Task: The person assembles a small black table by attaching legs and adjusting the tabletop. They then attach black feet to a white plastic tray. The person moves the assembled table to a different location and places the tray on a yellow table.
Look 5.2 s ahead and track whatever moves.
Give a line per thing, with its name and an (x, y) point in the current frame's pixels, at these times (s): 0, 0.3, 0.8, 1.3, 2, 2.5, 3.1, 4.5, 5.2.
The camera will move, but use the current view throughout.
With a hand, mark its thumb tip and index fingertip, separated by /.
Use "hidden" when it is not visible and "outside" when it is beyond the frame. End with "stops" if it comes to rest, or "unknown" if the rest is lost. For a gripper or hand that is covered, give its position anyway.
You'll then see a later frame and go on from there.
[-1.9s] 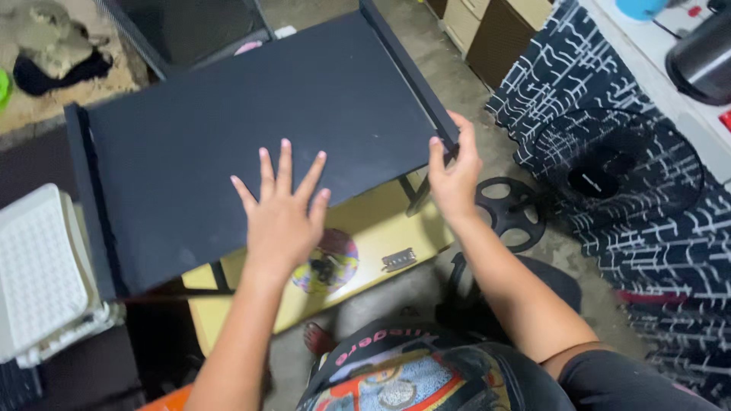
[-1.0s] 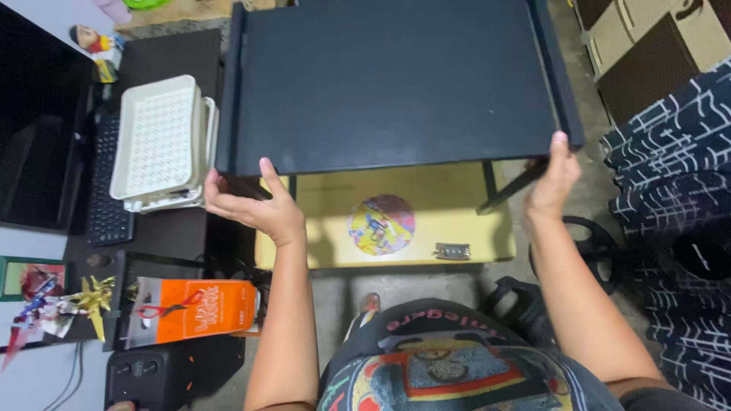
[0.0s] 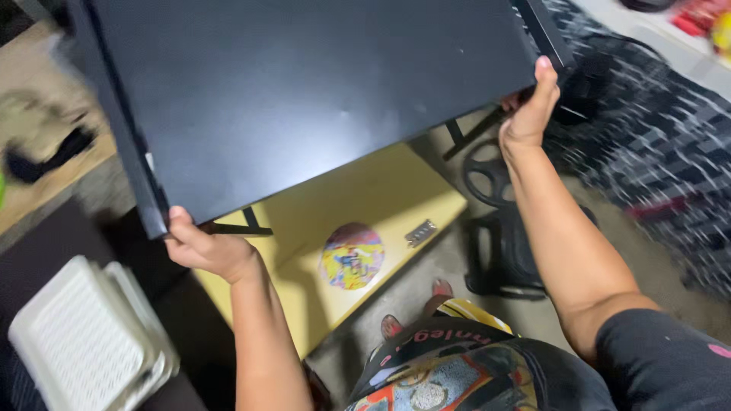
small black table: (314, 80) outside outside outside outside outside outside outside outside
left hand: (172, 212)/(190, 201) (254, 116)/(265, 106) outside outside outside outside outside outside outside
right hand: (548, 61)/(527, 80) (662, 36)/(632, 52) outside outside outside outside outside outside outside

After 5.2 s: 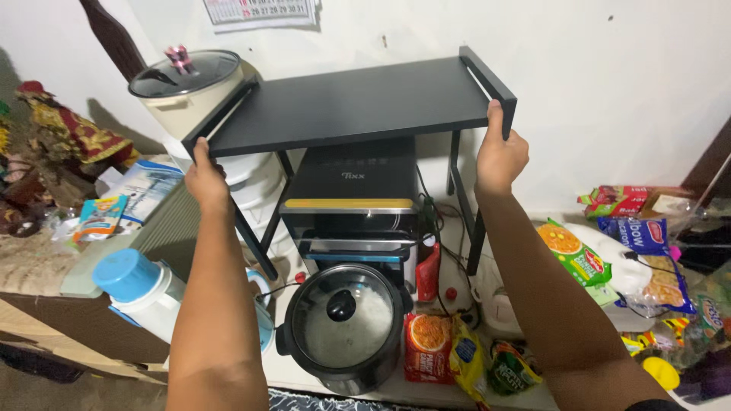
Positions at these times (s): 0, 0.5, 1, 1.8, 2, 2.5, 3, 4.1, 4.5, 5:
small black table: (354, 103) (355, 104) (353, 121) (353, 143) (350, 139) (351, 142) (340, 158) hidden hidden hidden
left hand: (199, 138)/(213, 162) (204, 144)/(220, 162) (205, 163)/(220, 178) (215, 175)/(230, 186) (212, 184)/(225, 189) (216, 187)/(229, 187) (216, 199)/(205, 204) outside outside outside
right hand: (496, 102)/(483, 145) (496, 110)/(480, 143) (489, 146)/(473, 176) (477, 169)/(468, 197) (473, 170)/(463, 197) (471, 175)/(462, 196) (464, 194)/(474, 193) outside outside outside

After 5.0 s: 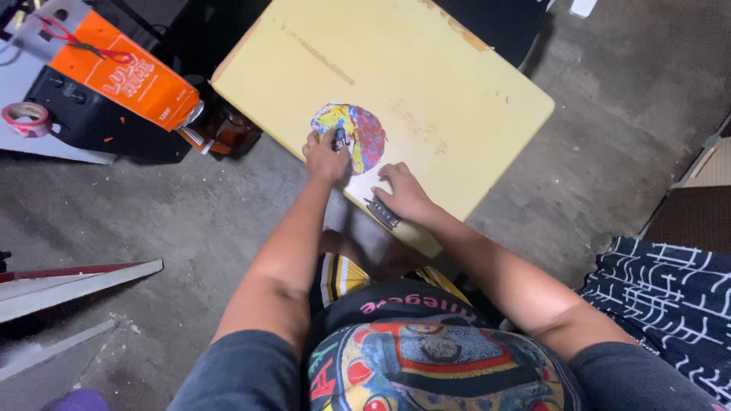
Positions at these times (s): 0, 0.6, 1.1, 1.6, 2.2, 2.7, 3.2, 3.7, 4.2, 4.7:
white perforated plastic tray: (76, 118) (76, 118) (76, 118) (76, 118) (76, 118) (76, 118) (71, 108) (286, 89) (349, 128) (318, 122)
colorful round dish with hardware: (348, 138) (422, 168) (429, 170) (426, 170) (437, 161) stops
left hand: (346, 150)/(333, 130) (401, 194)/(395, 175) (404, 194)/(406, 184) (413, 187)/(415, 180) (318, 169)/(321, 166) (142, 170)/(148, 175) (125, 172)/(127, 178) (260, 142)/(259, 144) (304, 155)/(300, 156) (167, 161)/(148, 166)
right hand: (374, 191)/(381, 175) (408, 193)/(402, 172) (396, 187)/(400, 167) (444, 179)/(447, 177) (328, 195)/(329, 181) (191, 148)/(203, 144) (150, 133)/(159, 129) (294, 155)/(299, 155) (334, 175)/(335, 176) (293, 178)/(297, 161)

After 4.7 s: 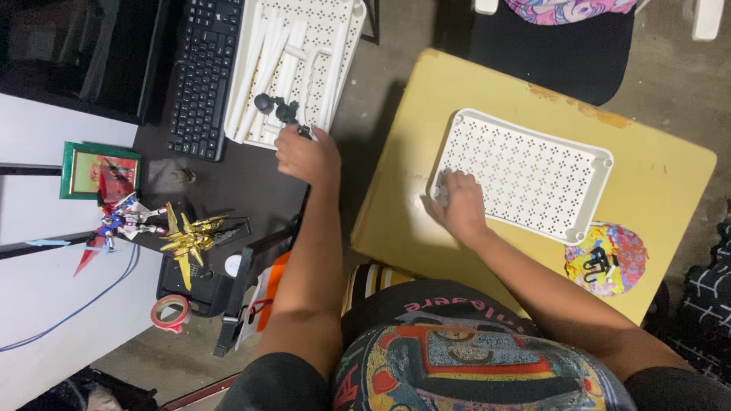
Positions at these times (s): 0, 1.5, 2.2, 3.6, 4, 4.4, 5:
white perforated plastic tray: (523, 176) (565, 184) (527, 243) (558, 257) (610, 302) (538, 267) (504, 272)
black caster wheel: (304, 131) (453, 186) (495, 195) (494, 196) (531, 243) (527, 240) (522, 235)
left hand: (316, 129)/(297, 127) (461, 181)/(464, 181) (516, 188)/(531, 205) (526, 179)/(509, 198) (576, 262)/(614, 198) (550, 238)/(577, 190) (543, 235)/(553, 197)
right hand: (433, 201)/(446, 185) (543, 167)/(550, 171) (580, 184)/(559, 171) (553, 210)/(554, 192) (593, 204)/(568, 204) (577, 250)/(583, 201) (554, 234)/(557, 194)

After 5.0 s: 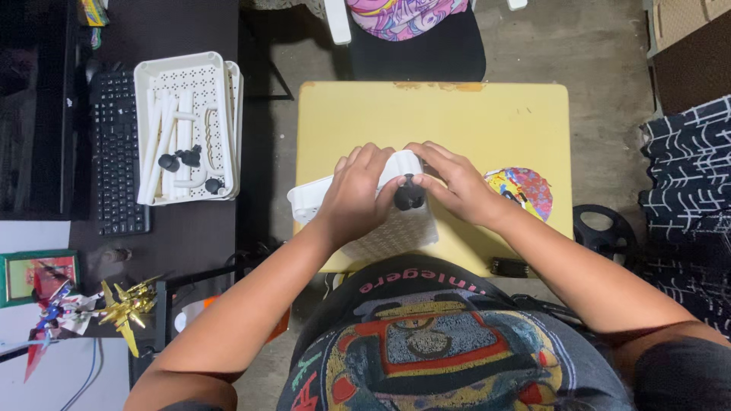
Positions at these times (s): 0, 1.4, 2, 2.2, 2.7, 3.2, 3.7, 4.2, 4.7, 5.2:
white perforated plastic tray: (368, 215) (379, 183) (374, 161) (384, 171) (409, 190) (410, 184) (409, 189) (407, 186) (409, 182) (400, 132)
black caster wheel: (409, 194) (451, 159) (455, 192) (460, 205) (472, 223) hidden hidden hidden (475, 222) hidden
black caster wheel: (212, 185) (212, 185) (277, 178) (296, 176) (337, 171) (378, 190) (382, 198) (391, 195) (462, 177) (402, 184)
left hand: (401, 181)/(396, 151) (347, 188)/(336, 156) (241, 187)/(226, 190) (246, 191)/(232, 190) (332, 176)/(338, 169) (373, 194)/(375, 189) (354, 216)/(339, 224) (351, 199)/(340, 207) (344, 181)/(357, 195) (364, 139)/(381, 133)
right hand: (414, 179)/(405, 149) (367, 185)/(365, 144) (444, 121)/(442, 132) (454, 138)/(450, 151) (473, 169)/(471, 182) (389, 194)/(376, 177) (384, 202)/(383, 206) (399, 196)/(397, 199) (468, 175)/(465, 177) (390, 187)/(391, 185)

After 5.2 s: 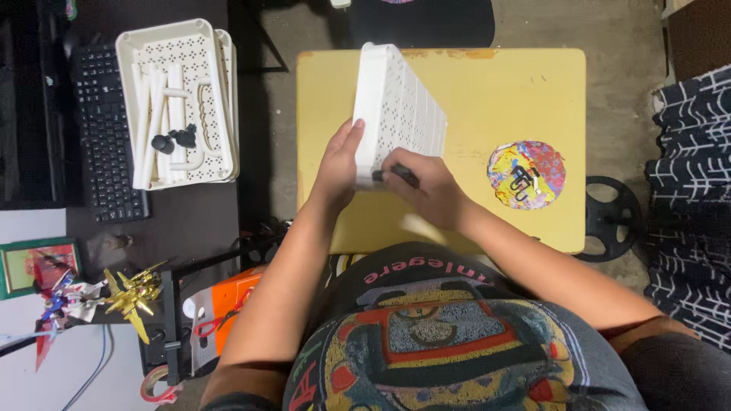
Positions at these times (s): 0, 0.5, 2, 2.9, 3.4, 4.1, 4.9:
white perforated plastic tray: (397, 116) (410, 117) (437, 133) (438, 146) (436, 150) (421, 141) (370, 132)
black caster wheel: hidden hidden (394, 215) (391, 225) (389, 226) (384, 221) (449, 197)
black caster wheel: (400, 176) (394, 176) (404, 190) (404, 208) (397, 211) (391, 203) (320, 151)
left hand: (359, 123)/(377, 116) (374, 119)/(391, 113) (381, 188)/(370, 149) (384, 200)/(382, 154) (382, 199)/(373, 159) (376, 195)/(369, 151) (316, 162)/(313, 157)
right hand: (387, 177)/(388, 174) (380, 178)/(392, 174) (404, 171)/(386, 129) (403, 188)/(387, 149) (398, 192)/(383, 156) (392, 186)/(373, 147) (429, 112)/(442, 89)

